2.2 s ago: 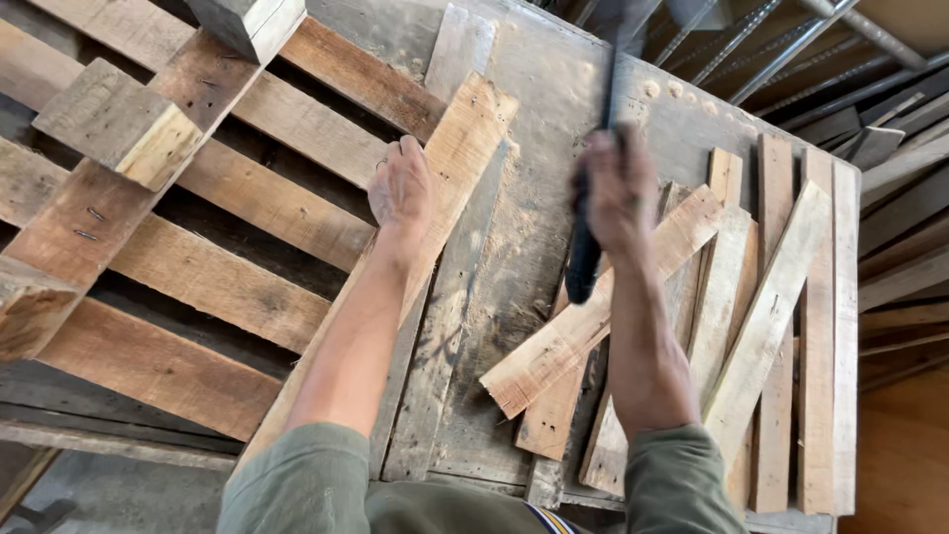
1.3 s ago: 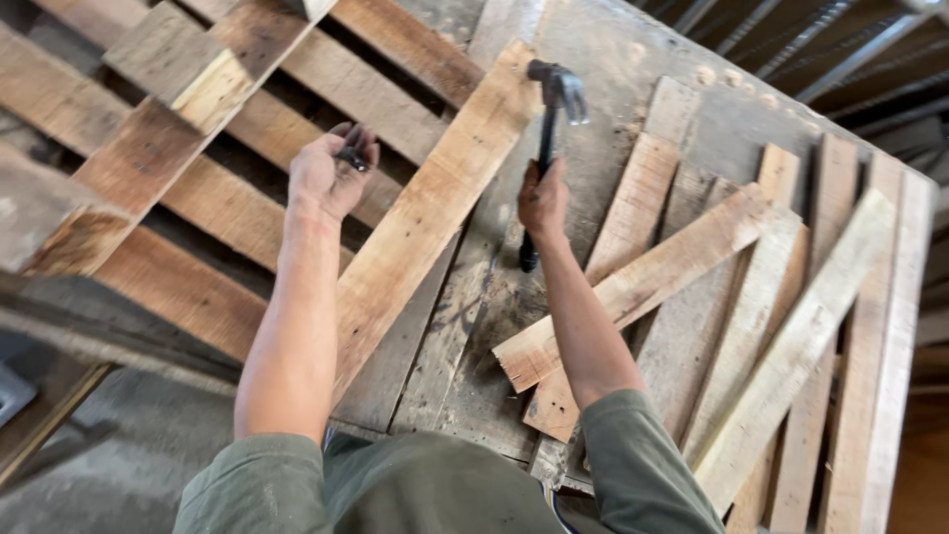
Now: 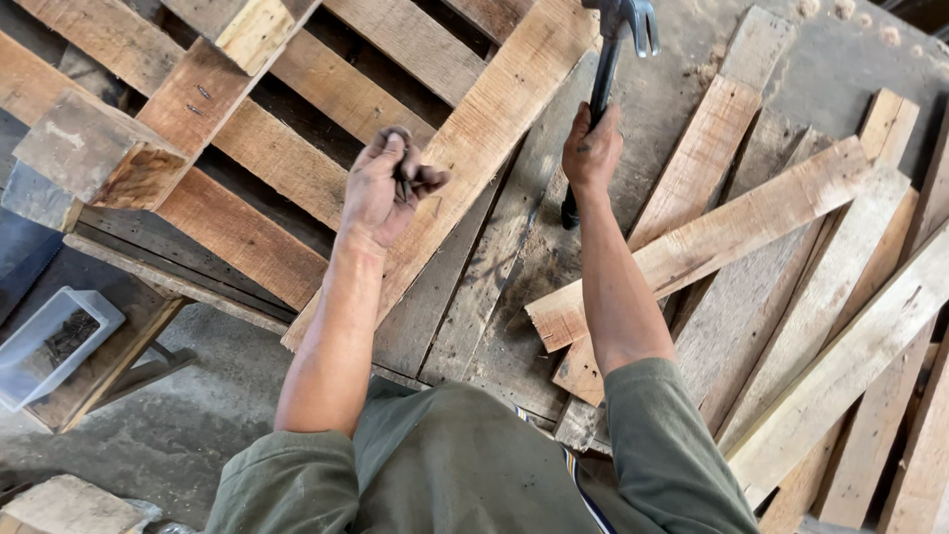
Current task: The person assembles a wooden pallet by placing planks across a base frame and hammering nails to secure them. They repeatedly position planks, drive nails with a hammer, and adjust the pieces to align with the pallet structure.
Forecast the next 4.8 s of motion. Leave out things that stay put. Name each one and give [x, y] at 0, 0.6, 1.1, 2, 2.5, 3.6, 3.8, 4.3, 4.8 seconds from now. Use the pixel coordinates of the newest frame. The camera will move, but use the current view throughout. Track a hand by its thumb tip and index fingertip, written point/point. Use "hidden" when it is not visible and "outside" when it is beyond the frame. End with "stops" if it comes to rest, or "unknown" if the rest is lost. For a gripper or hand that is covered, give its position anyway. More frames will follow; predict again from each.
black claw hammer: [603, 82] [601, 117] [609, 107] [602, 88] [657, 155] [593, 157] [533, 177] [554, 151] [541, 154]
bunch of nails: [406, 171] [495, 275] [508, 246] [454, 143] [458, 141] [465, 127] [470, 129] [455, 109] hidden
left hand: [395, 132]/[410, 132] [505, 277]/[499, 272] [515, 256]/[514, 246] [475, 136]/[476, 133] [477, 132]/[475, 127] [481, 122]/[480, 117] [480, 121]/[481, 117] [464, 112]/[461, 96] [398, 169]/[383, 160]
right hand: [588, 105]/[595, 116] [591, 110]/[600, 118] [598, 103]/[603, 116] [593, 88]/[594, 96] [622, 215]/[611, 205] [565, 218]/[570, 216] [534, 203]/[545, 213] [548, 171]/[550, 182] [537, 174]/[547, 189]

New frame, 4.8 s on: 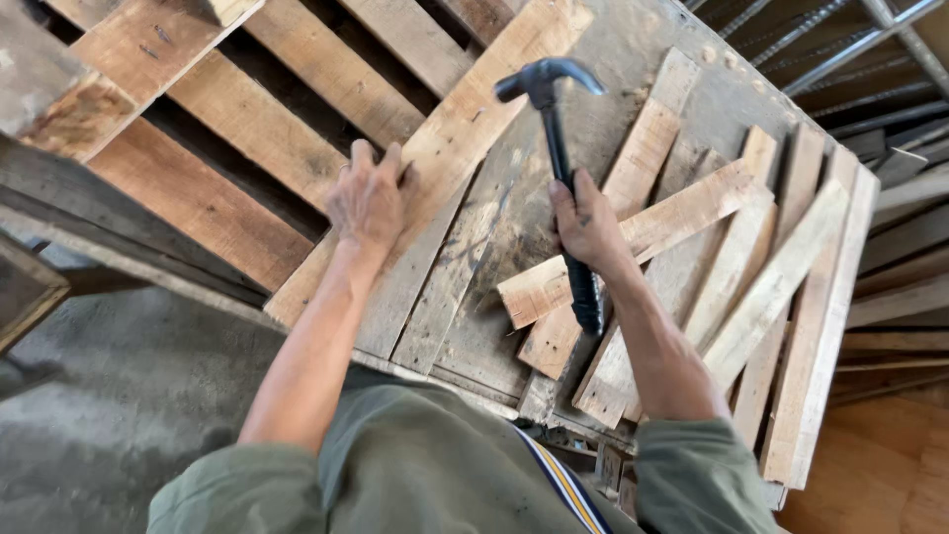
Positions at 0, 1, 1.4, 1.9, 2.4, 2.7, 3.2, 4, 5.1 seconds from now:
black claw hammer: [562, 175] [534, 175] [776, 230] [607, 233] [578, 303] [574, 315] [566, 326] [593, 294] [823, 264]
bunch of nails: hidden hidden hidden [334, 176] [463, 195] [487, 182] [468, 172] [475, 158] hidden
left hand: [413, 171]/[395, 160] [378, 149]/[368, 147] [367, 150]/[355, 141] [324, 144]/[326, 133] [462, 163]/[471, 162] [495, 168]/[497, 167] [486, 181]/[480, 179] [491, 154]/[490, 150] [441, 150]/[430, 152]
right hand: [558, 193]/[561, 207] [554, 179]/[549, 198] [694, 197]/[646, 185] [590, 257]/[580, 263] [571, 316]/[564, 321] [567, 321]/[561, 326] [561, 327]/[553, 329] [581, 303]/[577, 305] [620, 241]/[614, 234]

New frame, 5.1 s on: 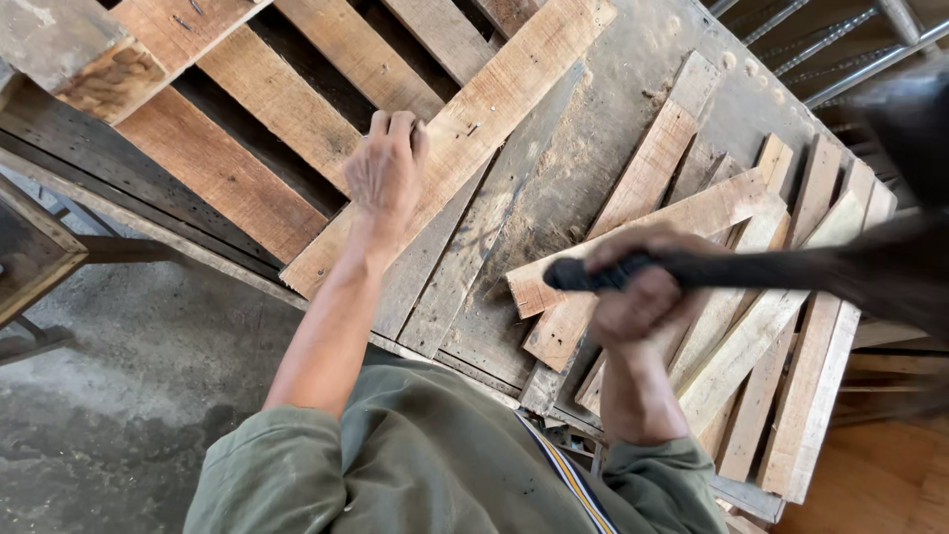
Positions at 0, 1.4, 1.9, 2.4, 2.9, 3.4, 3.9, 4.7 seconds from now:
black claw hammer: [786, 270] [671, 145] [526, 179] [537, 141] [510, 203] [506, 229] [454, 399] [447, 429]
wooden pallet: [245, 37] [245, 37] [245, 37] [245, 37] [245, 37] [245, 37] [274, 0] [299, 61]
left hand: [427, 138]/[416, 138] [394, 118]/[385, 124] [377, 115]/[369, 120] [363, 114]/[356, 123] [237, 140]/[244, 137] outside [79, 61]/[52, 43] [139, 184]/[135, 160]
right hand: [593, 234]/[589, 229] [653, 205]/[639, 200] [512, 179]/[519, 191] [523, 166]/[526, 168] [489, 218]/[498, 215] [486, 233]/[492, 241] [445, 389]/[442, 401] [456, 432]/[483, 435]

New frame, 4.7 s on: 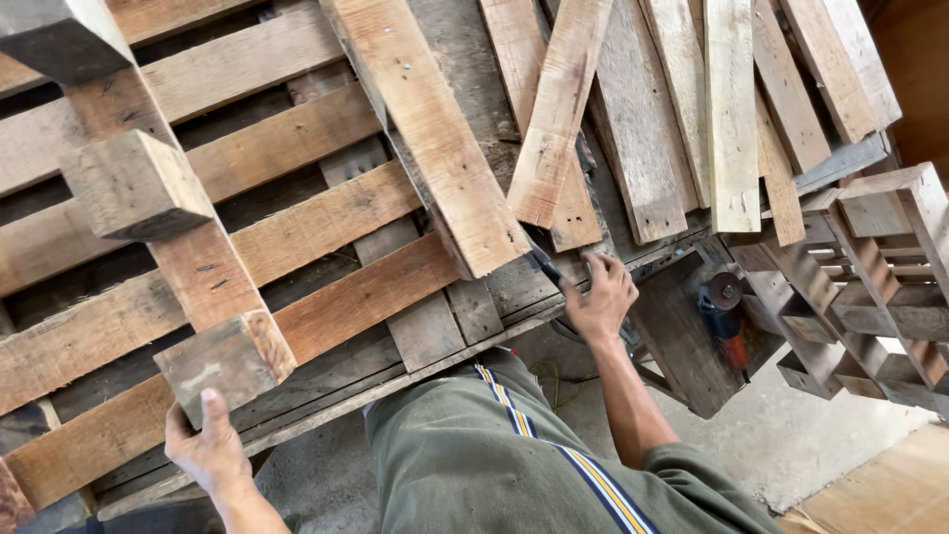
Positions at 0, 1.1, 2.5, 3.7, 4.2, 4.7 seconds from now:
black claw hammer: [560, 282] [564, 266] [567, 262] [541, 290] [562, 262] [539, 198]
wooden pallet: [171, 223] [208, 212] [180, 200] [165, 201] [169, 192] [186, 191]
left hand: [212, 392]/[197, 385] [211, 363]/[212, 365] [69, 172]/[102, 163] [103, 146]/[133, 163] [112, 319]/[109, 314] [411, 320]/[385, 256]
right hand: [568, 277]/[586, 256] [565, 279]/[575, 242] [536, 268]/[551, 250] [512, 281]/[524, 272] [518, 272]/[543, 230] [504, 170]/[511, 149]

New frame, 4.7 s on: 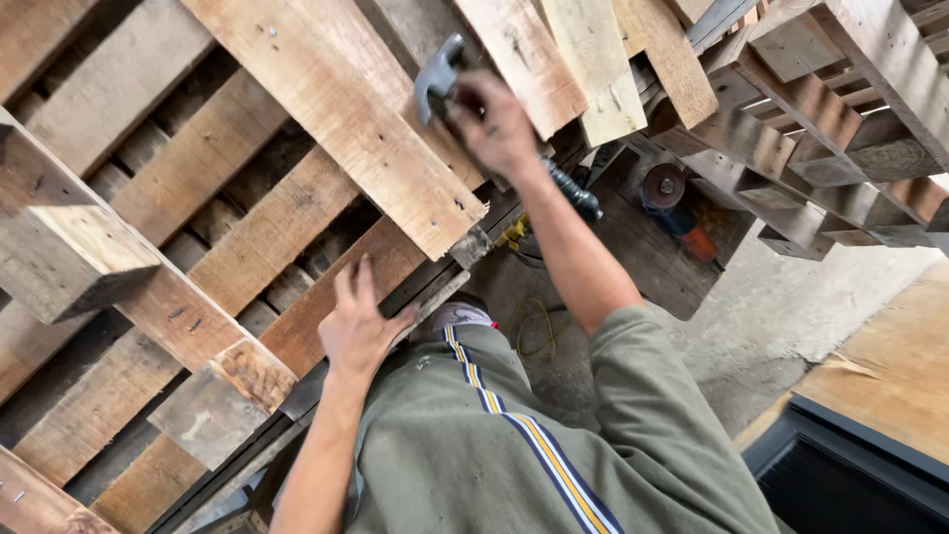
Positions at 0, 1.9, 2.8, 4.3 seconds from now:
black claw hammer: [504, 133] hidden [568, 59] [568, 59]
wooden pallet: [133, 267] [174, 262] [240, 222] [240, 222]
long pale plank: [593, 59] [593, 59] [593, 59] outside
left hand: [413, 310]/[364, 258] [450, 256]/[415, 212] [474, 267]/[460, 216] [485, 263]/[456, 201]
right hand: [457, 116]/[456, 90] [356, 139]/[347, 101] [634, 106]/[653, 74] outside

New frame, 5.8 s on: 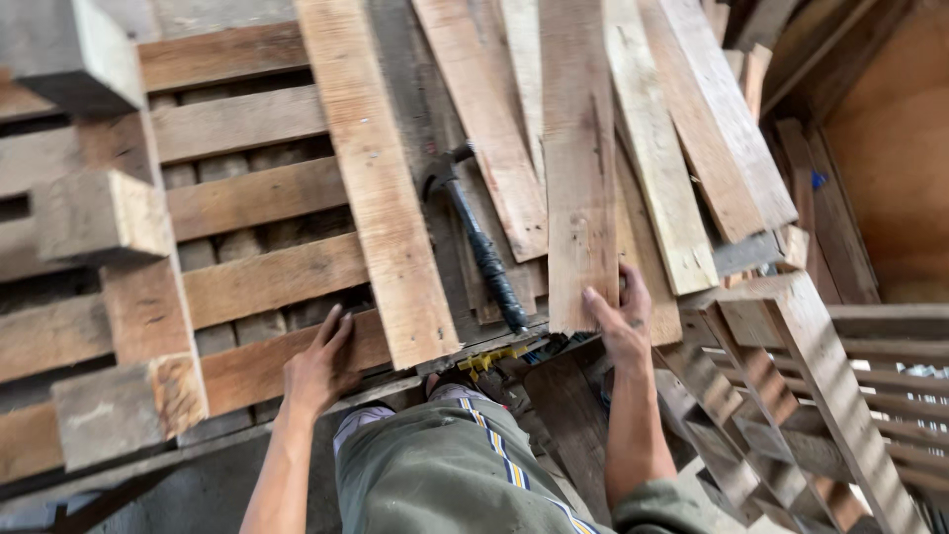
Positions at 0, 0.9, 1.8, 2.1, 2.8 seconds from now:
bunch of nails: hidden [94, 519] [105, 475] [122, 478] [154, 497]
tan plank with dark streak: [580, 156] [65, 297] [98, 330] [81, 267] [113, 218]
left hand: [354, 377]/[347, 316] [106, 478]/[55, 476] [117, 439]/[98, 428] [136, 447]/[97, 438] [168, 462]/[139, 460]
right hand: [584, 292]/[600, 265] [184, 447]/[171, 366] [195, 412]/[169, 369] [171, 178]/[171, 165] [72, 5]/outside

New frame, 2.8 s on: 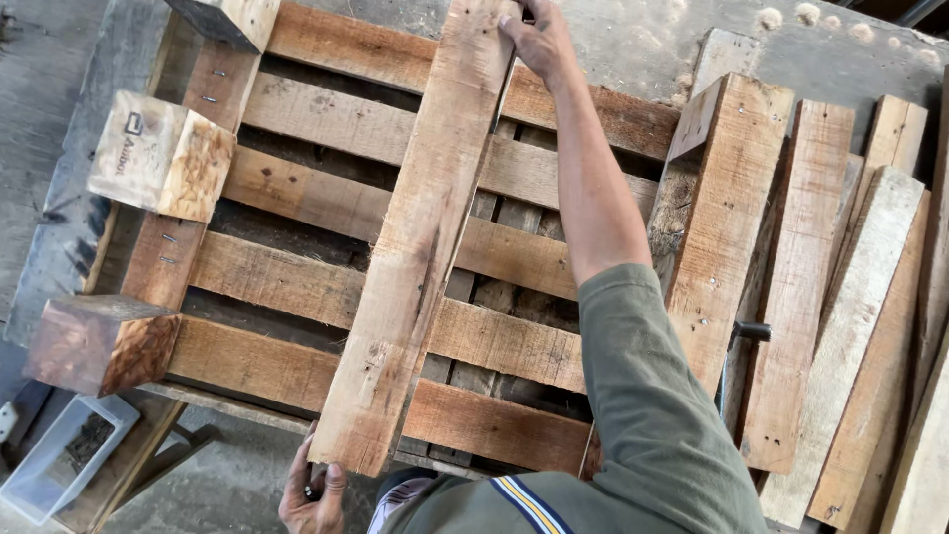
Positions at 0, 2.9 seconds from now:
tan plank with dark streak: [420, 230] [402, 370]
left hand: [336, 463]/[313, 438] [391, 487]/[354, 430]

